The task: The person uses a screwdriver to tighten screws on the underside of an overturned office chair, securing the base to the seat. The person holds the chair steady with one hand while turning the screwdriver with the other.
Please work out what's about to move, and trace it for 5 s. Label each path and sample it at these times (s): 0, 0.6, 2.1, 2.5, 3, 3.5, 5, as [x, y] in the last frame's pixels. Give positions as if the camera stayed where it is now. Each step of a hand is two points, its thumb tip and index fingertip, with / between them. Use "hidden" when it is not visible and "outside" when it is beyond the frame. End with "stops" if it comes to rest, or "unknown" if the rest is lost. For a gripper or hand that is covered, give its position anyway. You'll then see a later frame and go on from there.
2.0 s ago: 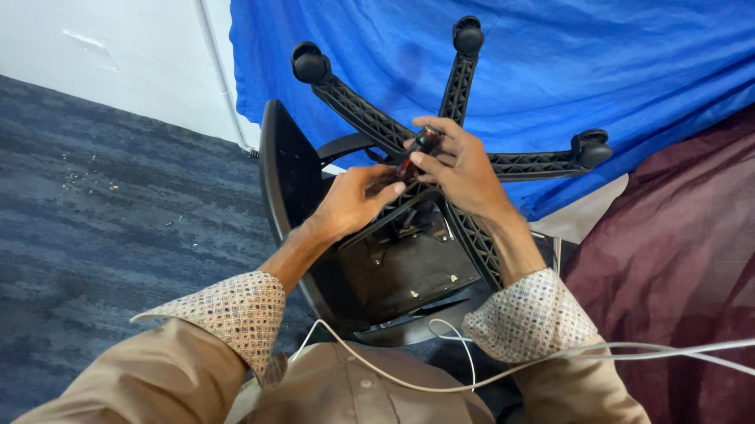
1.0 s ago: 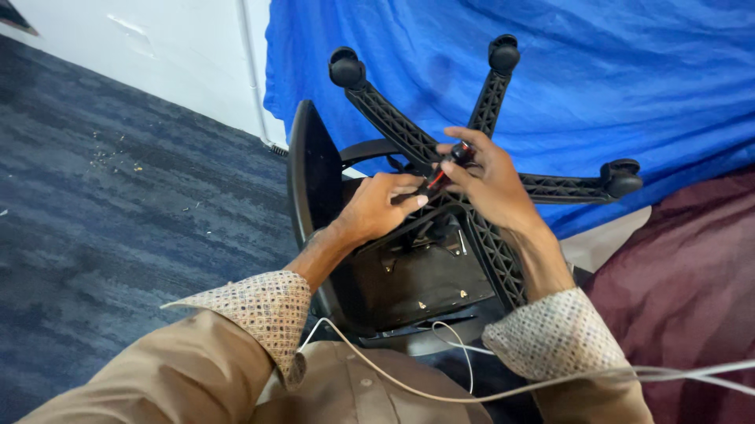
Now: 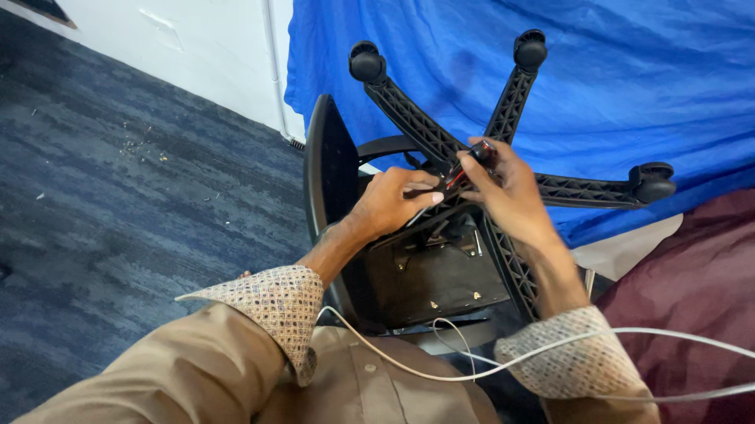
left hand: [440, 200]/[436, 179] [441, 199]/[438, 181] [438, 199]/[438, 181] [437, 199]/[434, 183] [436, 194]/[435, 181] [428, 193]/[424, 179] [426, 190]/[426, 172]
right hand: [465, 160]/[469, 142] [466, 169]/[471, 135] [461, 168]/[468, 137] [459, 166]/[472, 134] [449, 154]/[459, 130] [442, 153]/[449, 130] [448, 141]/[447, 129]

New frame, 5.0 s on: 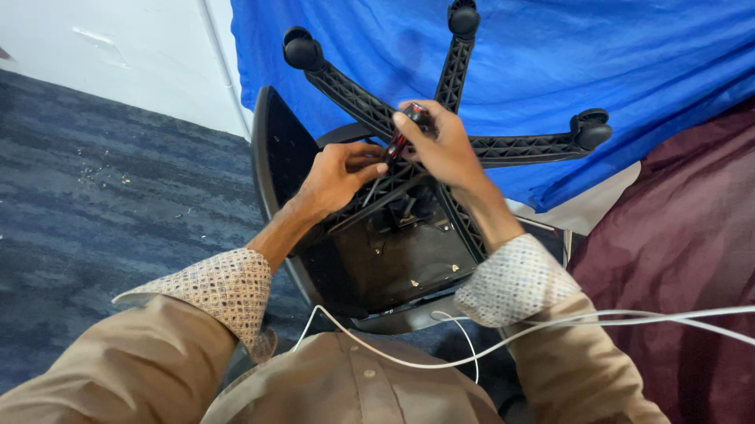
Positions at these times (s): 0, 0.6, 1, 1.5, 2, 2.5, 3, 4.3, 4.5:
left hand: [385, 168]/[385, 152] [389, 171]/[389, 161] [388, 172]/[384, 157] [384, 173]/[379, 158] [384, 172]/[382, 158] [390, 176]/[385, 158] [361, 162]/[360, 157] [378, 165]/[375, 158] [398, 164]/[386, 151]
right hand: [396, 117]/[395, 106] [395, 130]/[394, 97] [389, 122]/[402, 116] [389, 120]/[397, 115] [384, 131]/[405, 125] [379, 131]/[408, 132] [388, 137]/[411, 131] [406, 127]/[399, 95] [392, 129]/[396, 111]

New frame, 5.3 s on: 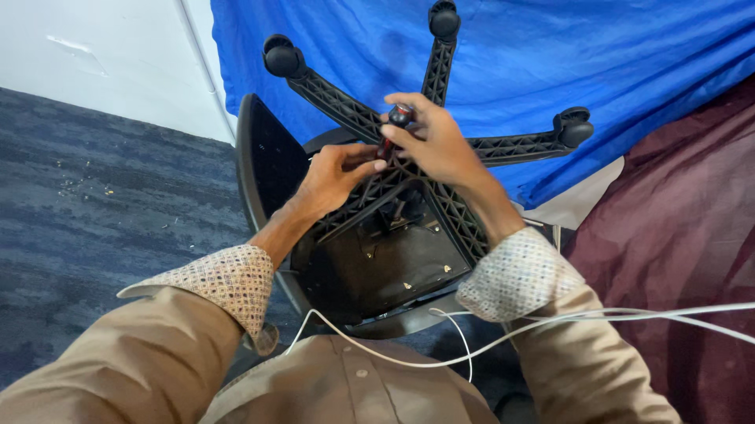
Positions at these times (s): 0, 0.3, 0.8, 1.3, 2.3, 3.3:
red and black screwdriver: [388, 144] [384, 151] [392, 146] [396, 144] [410, 148] [398, 149]
left hand: [386, 164]/[387, 150] [379, 180]/[366, 164] [400, 165]/[391, 147] [387, 168]/[385, 155] [402, 169]/[399, 159] [394, 177]/[391, 164]
right hand: [383, 128]/[384, 101] [380, 136]/[403, 120] [385, 128]/[400, 115] [395, 132]/[401, 110] [397, 123]/[404, 124] [392, 132]/[420, 127]

